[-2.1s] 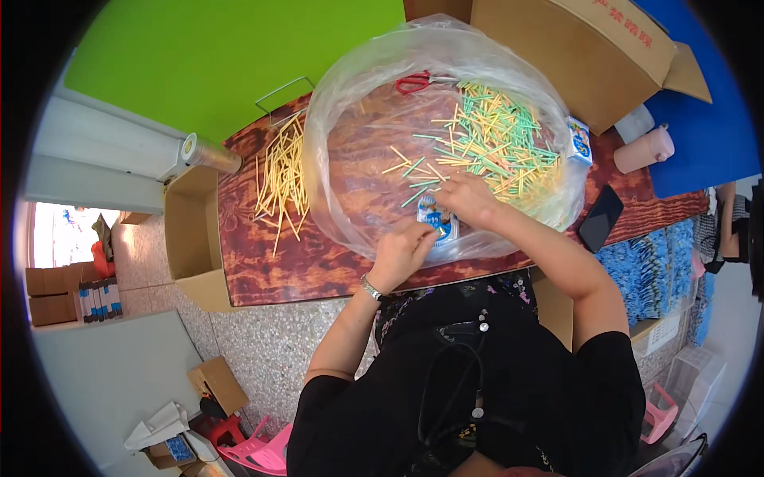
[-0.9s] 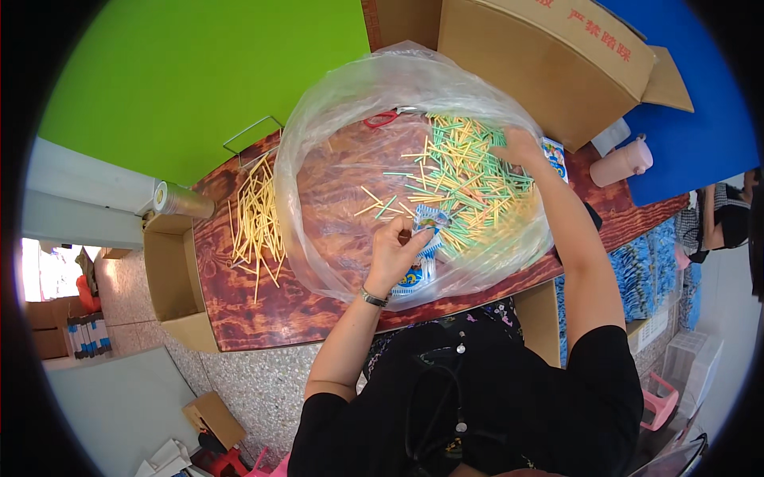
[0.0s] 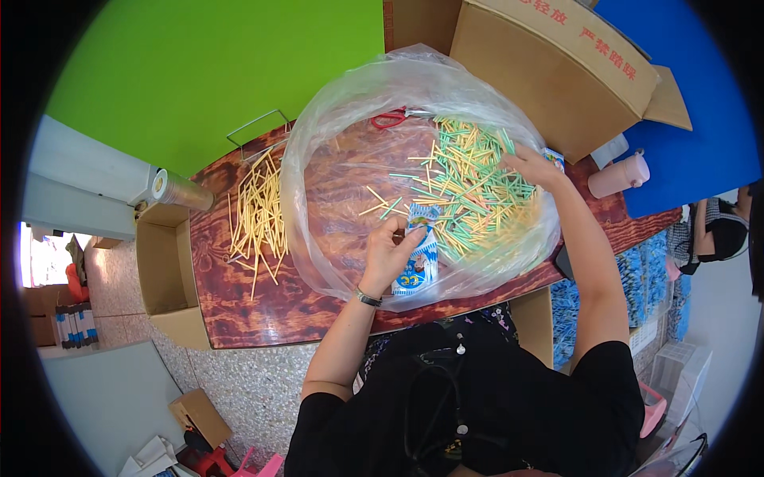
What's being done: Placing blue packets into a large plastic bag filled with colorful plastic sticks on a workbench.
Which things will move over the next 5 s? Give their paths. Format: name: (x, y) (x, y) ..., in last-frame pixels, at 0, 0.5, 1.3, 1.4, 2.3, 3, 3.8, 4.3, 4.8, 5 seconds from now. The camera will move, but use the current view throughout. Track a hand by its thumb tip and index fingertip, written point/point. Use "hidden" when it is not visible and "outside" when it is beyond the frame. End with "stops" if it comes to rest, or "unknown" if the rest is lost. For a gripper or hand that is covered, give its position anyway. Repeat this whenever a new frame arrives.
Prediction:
blue printed packet: (420, 227) (417, 222) (389, 211) (389, 213) (380, 211) (374, 202) (336, 234) stops
blue printed packet: (415, 270) (415, 270) (415, 270) (415, 270) (415, 270) (415, 270) (415, 270) (412, 255) (423, 231) (420, 224)
bunch of colorful plastic sticks: hidden hidden hidden hidden (396, 191) (376, 185) hidden hidden hidden hidden
left hand: (422, 231)/(413, 233) (417, 228)/(408, 228) (392, 220)/(389, 213) (389, 220)/(386, 215) (388, 215)/(377, 212) (387, 216)/(374, 202) (327, 224)/(318, 211) (403, 247)/(393, 233) (425, 242)/(418, 241) (415, 240)/(404, 243)
right hand: (506, 156)/(506, 155) (479, 188)/(481, 188) (424, 142)/(423, 133) (428, 146)/(426, 138) (415, 189)/(411, 177) (392, 193)/(359, 172) (482, 144)/(471, 138) (419, 242)/(421, 231) (424, 222)/(416, 210) (453, 192)/(437, 181)

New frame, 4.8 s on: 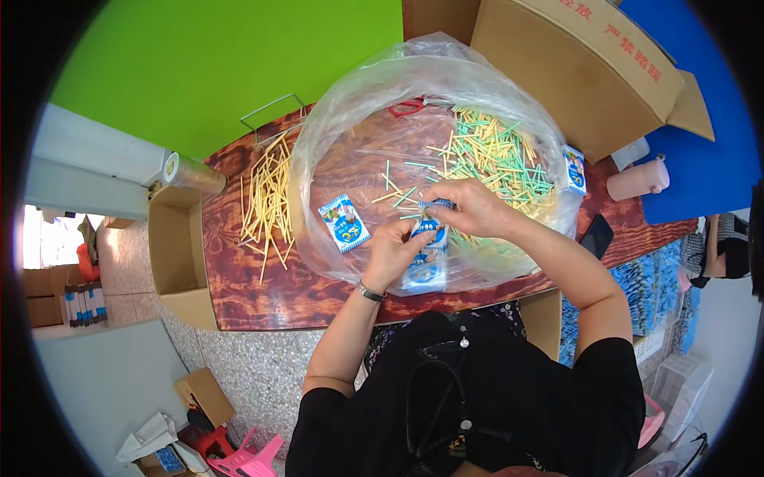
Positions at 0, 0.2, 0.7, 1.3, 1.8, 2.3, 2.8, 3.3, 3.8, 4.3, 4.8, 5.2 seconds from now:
blue printed packet: (431, 224) (429, 217) (424, 215) (404, 212) (389, 212) (390, 211) (392, 210) (396, 208) (394, 204) (397, 208) (396, 198) (393, 203)
bunch of colorful plastic sticks: hidden hidden hidden hidden hidden hidden hidden (450, 179) (417, 186) (419, 189) (394, 184) hidden
left hand: (434, 235)/(427, 234) (424, 232)/(413, 235) (429, 229)/(414, 230) (413, 227)/(409, 220) (403, 223)/(394, 223) (401, 223)/(391, 228) (403, 222)/(398, 219) (403, 216)/(392, 218) (394, 214)/(383, 215) (393, 217)/(385, 217) (401, 211)/(391, 204) (405, 214)/(401, 198)
right hand: (433, 215)/(425, 203) (465, 185)/(448, 173) (505, 144)/(498, 135) (481, 141)/(487, 143) (445, 189)/(447, 186) (499, 144)/(497, 141) (497, 147)/(501, 136) (463, 177)/(466, 173) (426, 198)/(430, 187) (438, 200)/(443, 178) (432, 192)/(416, 170) (406, 203)/(373, 178)

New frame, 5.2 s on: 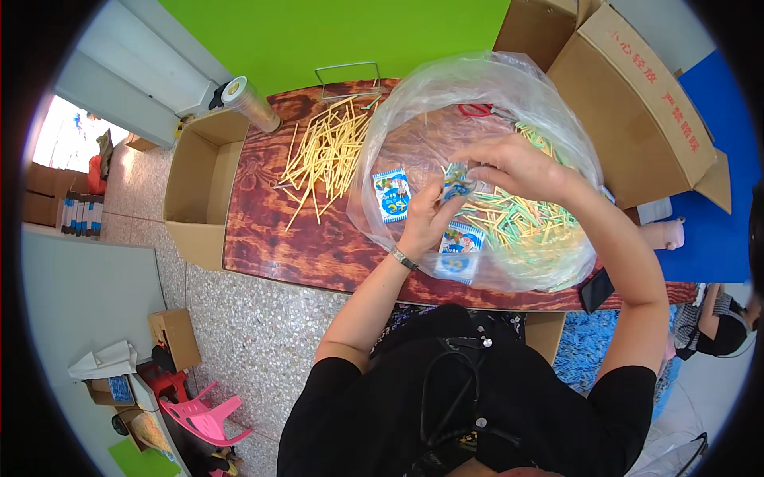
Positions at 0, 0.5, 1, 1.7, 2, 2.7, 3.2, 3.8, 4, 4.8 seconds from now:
blue printed packet: (455, 186) (400, 208) (393, 207) (393, 207) (393, 207) (393, 207) (393, 207) (393, 207) (393, 207) hidden
blue printed packet: (460, 248) (460, 248) (463, 234) (473, 211) (470, 213) (465, 212) (460, 204) (455, 195) (459, 190) (404, 205)
bunch of colorful plastic sticks: hidden hidden hidden hidden hidden hidden (495, 185) (483, 181) (479, 183) hidden
left hand: (458, 201)/(458, 186) (394, 206)/(390, 196) (439, 221)/(433, 199) (469, 222)/(453, 224) (466, 224)/(452, 226) (459, 224)/(454, 222) (458, 213)/(450, 210) (453, 200)/(447, 193) (453, 200)/(449, 191) (410, 214)/(407, 206)
right hand: (473, 187)/(451, 155) (429, 203)/(423, 187) (479, 224)/(479, 220) (541, 167)/(544, 153) (532, 168)/(539, 154) (548, 167)/(546, 175) (508, 186)/(513, 186) (500, 189)/(504, 185) (495, 199)/(503, 181) (473, 219)/(473, 202)

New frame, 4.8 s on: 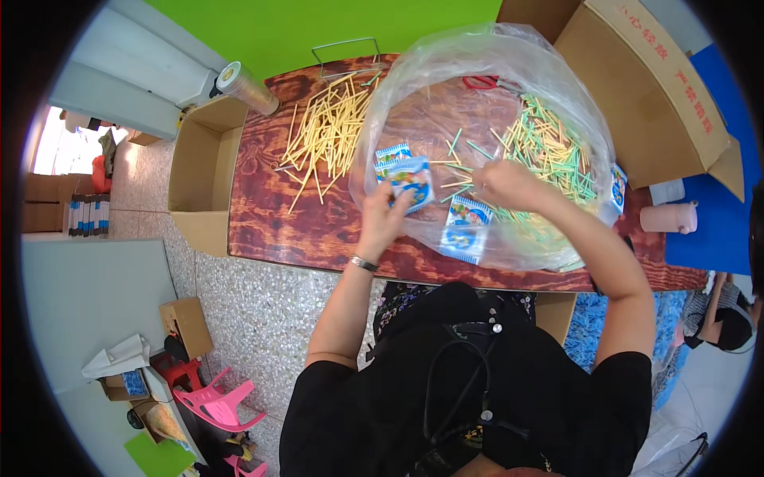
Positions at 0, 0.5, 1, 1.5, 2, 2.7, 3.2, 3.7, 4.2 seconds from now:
blue printed packet: (466, 228) (466, 217) (477, 201) (490, 191) (483, 191) (478, 187) (472, 174) (478, 168) (511, 170)
bunch of colorful plastic sticks: hidden hidden hidden hidden hidden hidden (544, 134) (502, 135) (514, 135)
left hand: (414, 193)/(410, 185) (434, 205)/(427, 182) (472, 206)/(468, 207) (489, 202)/(474, 203) (477, 203)/(468, 202) (476, 196)/(474, 187) (472, 178)/(460, 166) (470, 177)/(467, 162) (494, 183)/(494, 168)
right hand: (479, 197)/(479, 179) (484, 207)/(483, 203) (485, 203)/(488, 192) (563, 169)/(551, 142) (559, 156)/(557, 145) (546, 162)/(549, 163) (552, 151)/(553, 139) (511, 152)/(505, 136) (511, 153)/(501, 136)

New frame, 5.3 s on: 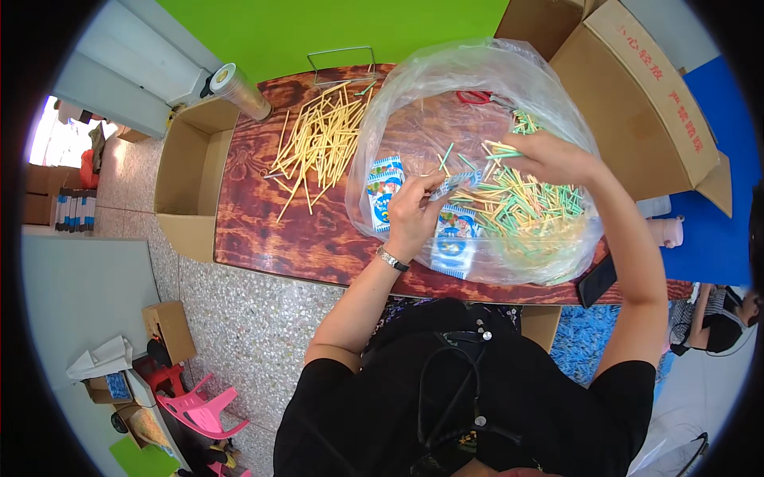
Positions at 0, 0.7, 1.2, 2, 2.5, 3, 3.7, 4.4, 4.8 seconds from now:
blue printed packet: (452, 187) (446, 179) (449, 187) (452, 190) (399, 201) (388, 178) (390, 192) stops
blue printed packet: (454, 237) (454, 237) (454, 237) (454, 237) (454, 237) (454, 237) (479, 210) stops
bunch of colorful plastic sticks: (501, 150) (493, 156) (495, 168) (460, 185) hidden hidden hidden hidden hidden
left hand: (448, 195)/(443, 177) (441, 192)/(433, 184) (440, 196)/(439, 184) (460, 205)/(447, 176) (394, 209)/(381, 191) (413, 216)/(412, 201) (459, 221)/(450, 197) (483, 226)/(464, 225) (477, 226)/(459, 222)
right hand: (513, 161)/(513, 154) (507, 160)/(507, 155) (505, 183)/(505, 172) (491, 186)/(467, 151) (412, 198)/(404, 184) (461, 216)/(469, 203) (494, 205)/(485, 189) (509, 205)/(499, 187) (526, 161)/(515, 146)

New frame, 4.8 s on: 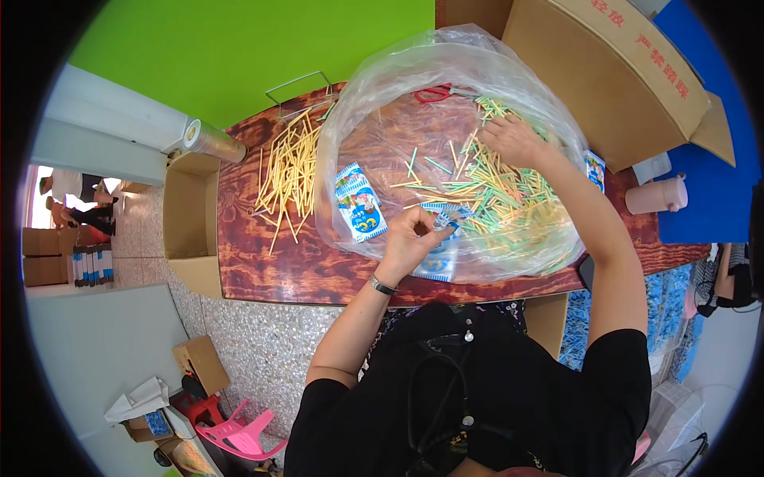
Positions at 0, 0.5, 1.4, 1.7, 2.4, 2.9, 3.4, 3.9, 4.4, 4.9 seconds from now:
blue printed packet: (444, 219) (454, 217) (441, 220) (439, 220) (440, 221) (432, 221) (423, 224) (428, 223) (429, 192) (419, 198)
bunch of colorful plastic sticks: hidden hidden hidden hidden (515, 151) (470, 152) (453, 170) (463, 147) (457, 179) (426, 177)
left hand: (450, 231)/(430, 231) (456, 227)/(435, 227) (448, 232)/(428, 233) (446, 233)/(427, 234) (445, 233)/(426, 236) (437, 232)/(417, 237) (421, 228)/(404, 232) (428, 231)/(421, 226) (437, 203)/(438, 189) (420, 204)/(407, 203)
right hand: (497, 149)/(482, 137) (510, 140)/(495, 131) (493, 165)/(488, 139) (495, 173)/(498, 142) (508, 127)/(499, 133) (473, 167)/(481, 164) (456, 172)/(463, 171) (464, 160)/(464, 157) (450, 189)/(459, 196) (442, 188)/(448, 172)

